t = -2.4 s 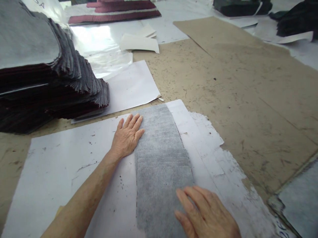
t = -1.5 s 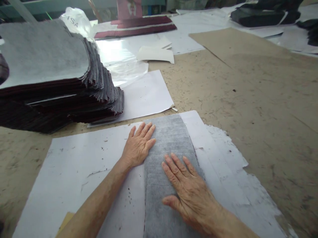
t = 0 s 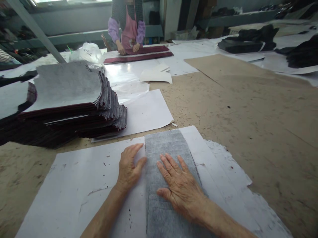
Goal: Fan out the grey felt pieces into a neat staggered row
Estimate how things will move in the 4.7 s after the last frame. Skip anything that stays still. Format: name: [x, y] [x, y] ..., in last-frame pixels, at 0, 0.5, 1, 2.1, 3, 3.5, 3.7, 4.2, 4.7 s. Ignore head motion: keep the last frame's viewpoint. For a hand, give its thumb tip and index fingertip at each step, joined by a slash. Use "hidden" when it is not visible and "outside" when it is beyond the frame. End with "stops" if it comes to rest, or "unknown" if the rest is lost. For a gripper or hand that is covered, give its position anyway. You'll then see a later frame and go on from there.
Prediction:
left hand: [145, 156]/[143, 144] [151, 166]/[152, 153] [150, 166]/[152, 154] [149, 164]/[145, 173] [148, 165]/[145, 174] [154, 172]/[150, 161] [153, 171]/[147, 166] [152, 171]/[148, 166] [150, 167]/[144, 175]
right hand: [158, 190]/[156, 164] [194, 158]/[190, 152] [190, 163]/[183, 151] [188, 161]/[198, 171] [189, 163]/[196, 171] [188, 166]/[187, 158] [188, 167]/[199, 174] [191, 169]/[201, 179] [191, 169]/[203, 178]

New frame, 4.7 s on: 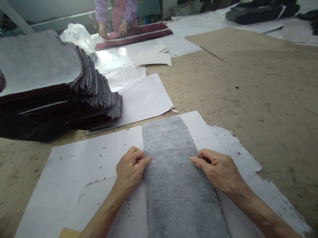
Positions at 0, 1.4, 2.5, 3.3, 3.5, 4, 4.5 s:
fanned stack of grey felt pieces: [176, 171] [178, 175] stops
left hand: [148, 157]/[142, 165] [155, 166]/[153, 156] [148, 165]/[143, 177] [148, 168]/[144, 162] [152, 172]/[149, 163] [150, 168]/[145, 177] [149, 169]/[146, 178]
right hand: [193, 157]/[207, 166] [191, 161]/[194, 162] [194, 164]/[208, 174] [199, 165]/[197, 156] [197, 165]/[192, 157] [196, 166]/[210, 177] [196, 166]/[208, 176]

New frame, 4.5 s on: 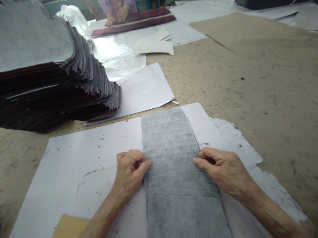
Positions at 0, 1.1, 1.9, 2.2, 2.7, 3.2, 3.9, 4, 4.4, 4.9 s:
left hand: [148, 159]/[145, 168] [148, 160]/[144, 153] [144, 167]/[143, 158] [147, 169]/[150, 162] [148, 170]/[143, 177] [148, 168]/[140, 181] [147, 171]/[142, 181] [147, 170]/[142, 181] [148, 170]/[142, 181] [151, 183]/[153, 170]
right hand: [196, 157]/[208, 167] [194, 155]/[197, 153] [204, 157]/[200, 152] [197, 164]/[194, 158] [198, 166]/[200, 160] [199, 163]/[213, 175] [197, 165]/[207, 174] [197, 164]/[208, 175] [199, 166]/[207, 173] [212, 176]/[207, 169]

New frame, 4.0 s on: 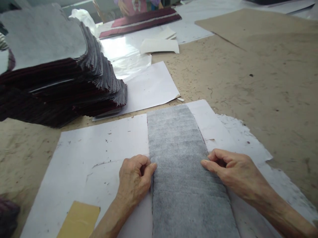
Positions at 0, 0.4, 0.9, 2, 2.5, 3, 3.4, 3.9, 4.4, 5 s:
left hand: [153, 164]/[148, 174] [153, 164]/[147, 173] [156, 175]/[158, 162] [157, 178]/[151, 186] [153, 176]/[148, 188] [154, 175]/[147, 186] [154, 174]/[147, 185] [153, 172]/[148, 183] [152, 173]/[148, 184] [153, 174]/[148, 180]
right hand: [202, 159]/[214, 169] [204, 160]/[213, 168] [218, 169]/[213, 163] [217, 189]/[235, 206] [211, 178]/[224, 195] [211, 177]/[225, 193] [213, 176]/[227, 194] [210, 173]/[225, 190] [209, 176]/[224, 190] [208, 176]/[221, 185]

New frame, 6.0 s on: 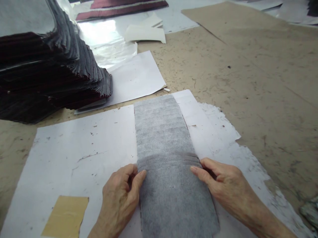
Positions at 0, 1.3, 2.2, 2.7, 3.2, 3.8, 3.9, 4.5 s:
left hand: [143, 171]/[136, 183] [143, 171]/[136, 183] [141, 172]/[142, 161] [144, 173]/[140, 173] [144, 176]/[130, 192] [144, 177]/[131, 191] [144, 177]/[131, 191] [145, 179]/[135, 185]
right hand: [194, 164]/[210, 178] [194, 167]/[206, 177] [198, 167]/[192, 158] [196, 168]/[197, 167] [195, 168]/[207, 183] [196, 172]/[210, 183] [196, 172]/[211, 184] [196, 173]/[202, 170]

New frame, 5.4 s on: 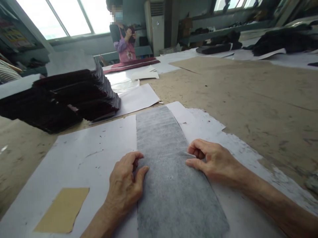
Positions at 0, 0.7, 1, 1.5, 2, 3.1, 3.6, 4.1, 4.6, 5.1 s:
left hand: [145, 166]/[143, 158] [144, 164]/[143, 164] [142, 161]/[137, 172] [143, 163]/[138, 172] [144, 163]/[137, 175] [146, 168]/[146, 163] [145, 170]/[138, 178] [144, 172]/[137, 181] [145, 172]/[137, 185] [144, 171]/[137, 186]
right hand: [190, 160]/[192, 156] [190, 156]/[202, 165] [190, 154]/[204, 165] [190, 156]/[202, 165] [191, 157]/[203, 166] [193, 167]/[192, 158] [194, 162]/[193, 157] [193, 164]/[192, 159] [193, 163]/[193, 158] [195, 163]/[195, 159]

